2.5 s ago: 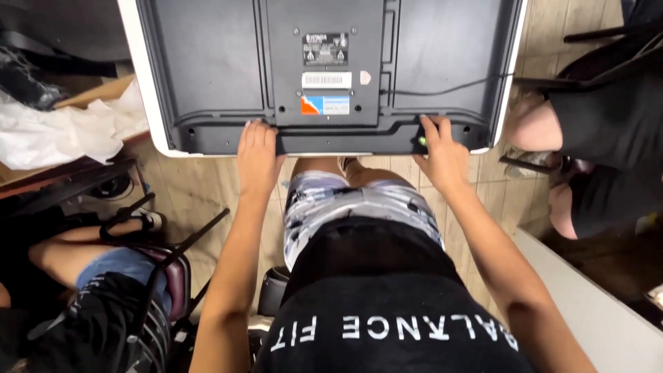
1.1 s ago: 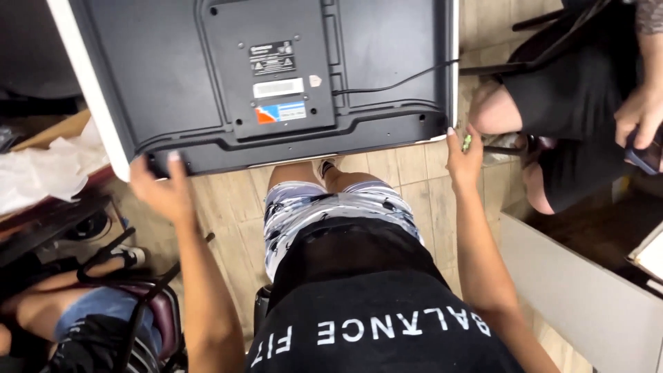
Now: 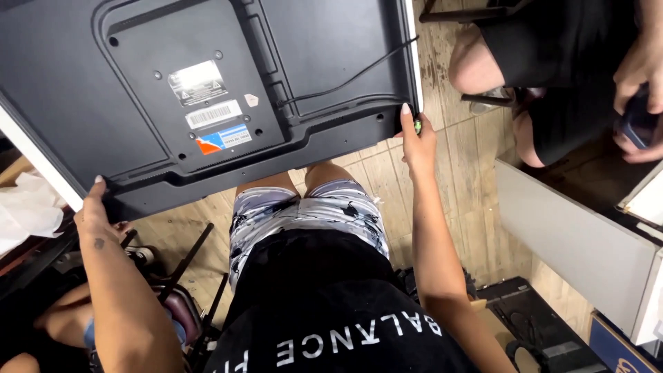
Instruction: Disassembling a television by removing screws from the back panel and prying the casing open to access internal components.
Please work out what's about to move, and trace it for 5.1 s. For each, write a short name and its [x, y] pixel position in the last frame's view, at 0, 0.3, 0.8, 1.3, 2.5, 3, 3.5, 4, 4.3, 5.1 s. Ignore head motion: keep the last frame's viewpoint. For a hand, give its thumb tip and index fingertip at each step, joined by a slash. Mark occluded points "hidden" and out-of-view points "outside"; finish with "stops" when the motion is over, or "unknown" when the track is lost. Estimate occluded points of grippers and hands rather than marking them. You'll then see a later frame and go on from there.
black flat-screen television: [197, 75] [196, 75] [202, 71] [216, 66] [213, 59] [215, 55] [219, 61] [209, 75] [199, 88] [203, 56]
small green screwdriver: [417, 125] [408, 120] [408, 115] [418, 111] [412, 142] [405, 149] [396, 145] [384, 140] [377, 137] [345, 128]
left hand: [101, 178]/[96, 204] [103, 181]/[98, 201] [100, 179]/[97, 194] [102, 189]/[94, 201] [98, 191]/[83, 194] [115, 174]/[96, 212] [132, 178]/[105, 207] [106, 184]/[81, 207] [201, 201]/[142, 174] [189, 174]/[173, 147]
right hand: [407, 108]/[420, 114] [387, 102]/[405, 111] [385, 97]/[417, 106] [386, 96]/[419, 104] [390, 98]/[402, 111] [383, 95]/[393, 115] [384, 96]/[398, 108] [377, 102]/[398, 112] [352, 154]/[366, 110] [345, 154]/[339, 95]

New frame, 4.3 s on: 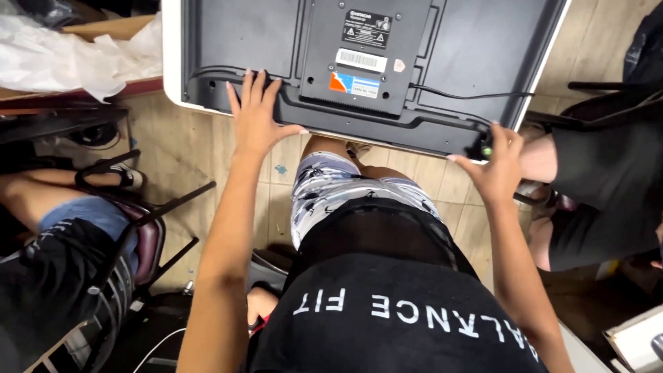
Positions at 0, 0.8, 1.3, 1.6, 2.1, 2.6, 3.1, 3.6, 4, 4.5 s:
black flat-screen television: [365, 39] [375, 29] stops
small green screwdriver: [486, 151] [453, 136] [448, 136] [374, 129] [227, 87] [246, 98] [244, 87] [235, 81] [239, 74] [470, 67]
left hand: [305, 131]/[278, 80] [285, 111]/[291, 81] [271, 116]/[287, 85] [243, 126]/[226, 101] [168, 97]/[165, 87] [167, 23]/[165, 17] outside outside outside outside
right hand: [452, 158]/[490, 125] [438, 158]/[464, 106] [430, 156]/[458, 108] [342, 146]/[370, 136] [215, 114]/[224, 68] [243, 124]/[250, 87] [230, 99]/[248, 82] [216, 93]/[240, 80] [227, 73]/[238, 73] [457, 53]/[461, 54]

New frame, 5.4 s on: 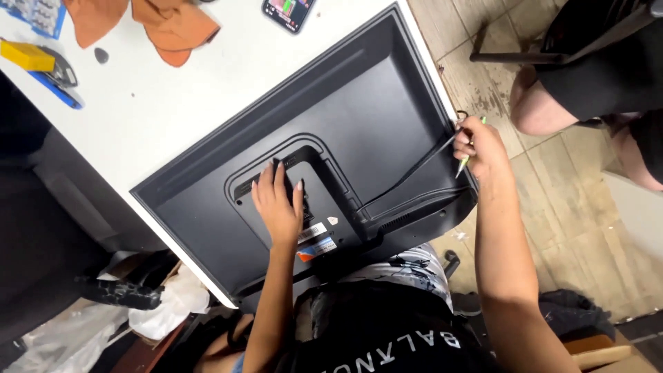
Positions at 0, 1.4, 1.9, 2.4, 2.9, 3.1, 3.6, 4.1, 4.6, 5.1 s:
small black plastic back cover: [297, 207] [307, 213] [290, 222] [283, 229] [196, 292] [190, 304] [189, 318] [174, 321] [184, 286] [195, 277]
small green screwdriver: [468, 152] [503, 171] [455, 150] [353, 221] [253, 349] outside outside [260, 367] [326, 309] [347, 295]
black power cord: [416, 171] [432, 175] [409, 187] stops
left hand: [300, 182]/[281, 165] [321, 178]/[287, 162] [244, 242]/[236, 239] [249, 251]/[248, 243] [195, 274]/[217, 250] [226, 277]/[242, 252] [242, 289]/[260, 282] [227, 297]/[241, 306] [234, 262]/[239, 249] [240, 243]/[247, 233]
right hand: [460, 120]/[459, 128] [501, 134]/[489, 143] [444, 146]/[446, 145] [331, 228]/[344, 216] [232, 363]/[213, 324] outside outside [246, 368]/[236, 366] [313, 311]/[315, 299] [334, 299]/[340, 287]

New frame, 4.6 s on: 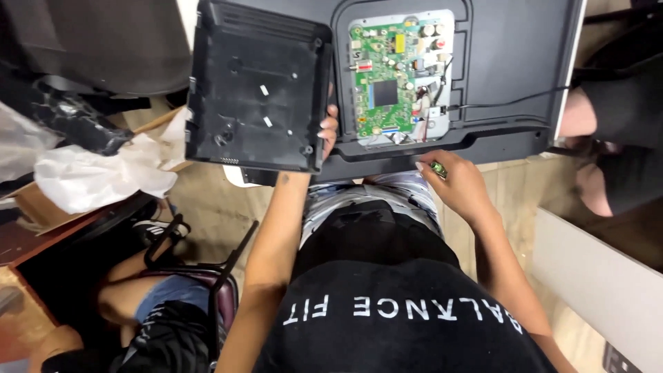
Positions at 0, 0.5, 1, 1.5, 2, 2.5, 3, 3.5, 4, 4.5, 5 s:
small black plastic back cover: [260, 88] [263, 93] [262, 109] [276, 105] [269, 99] [276, 65] [268, 47] stops
small green screwdriver: [438, 169] [441, 175] [439, 170] [440, 166] [440, 169] [436, 173] [441, 168] [426, 163] [416, 162] [422, 161] [453, 145]
left hand: [312, 102]/[332, 84] [316, 90]/[336, 77] [301, 120]/[318, 114] [303, 130]/[298, 131] [294, 117]/[292, 119] [299, 121]/[299, 127] [304, 125]/[313, 127] [395, 176]/[388, 181] [397, 178]/[384, 191] [410, 191]/[393, 199] [397, 179]/[391, 182]
right hand: [421, 168]/[421, 160] [426, 174]/[427, 169] [423, 169]/[428, 170] [425, 164]/[431, 167] [421, 166]/[439, 182] [421, 172]/[433, 182] [426, 166]/[431, 171] [426, 143]/[414, 159] [422, 147]/[414, 151] [430, 144]/[420, 151] [454, 137]/[442, 144]

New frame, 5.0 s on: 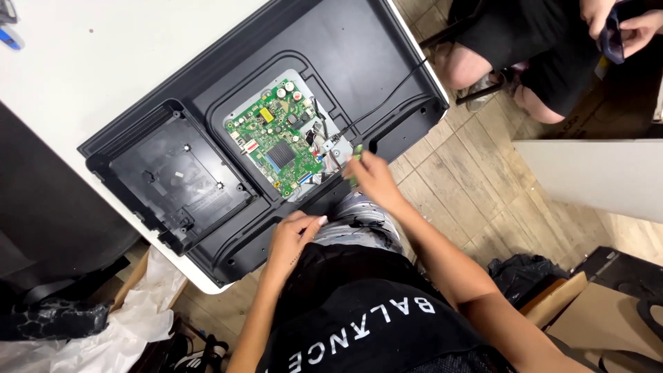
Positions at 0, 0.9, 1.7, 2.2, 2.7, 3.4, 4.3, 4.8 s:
small green screwdriver: [354, 166] [394, 142] [395, 145] [380, 160] [380, 162] [384, 159] [380, 155] [257, 229]
left hand: [324, 221]/[325, 224] [296, 238]/[287, 221] [297, 237]/[287, 219] [278, 254]/[257, 226] [274, 258]/[257, 228] [275, 258]/[259, 231] [278, 257]/[251, 232] [245, 282]/[207, 275]
right hand: [349, 160]/[346, 170] [381, 140]/[393, 158] [384, 148]/[394, 161] [385, 174]/[388, 152] [386, 164]/[385, 148] [389, 166]/[385, 151] [386, 171]/[387, 149] [267, 231]/[268, 223]

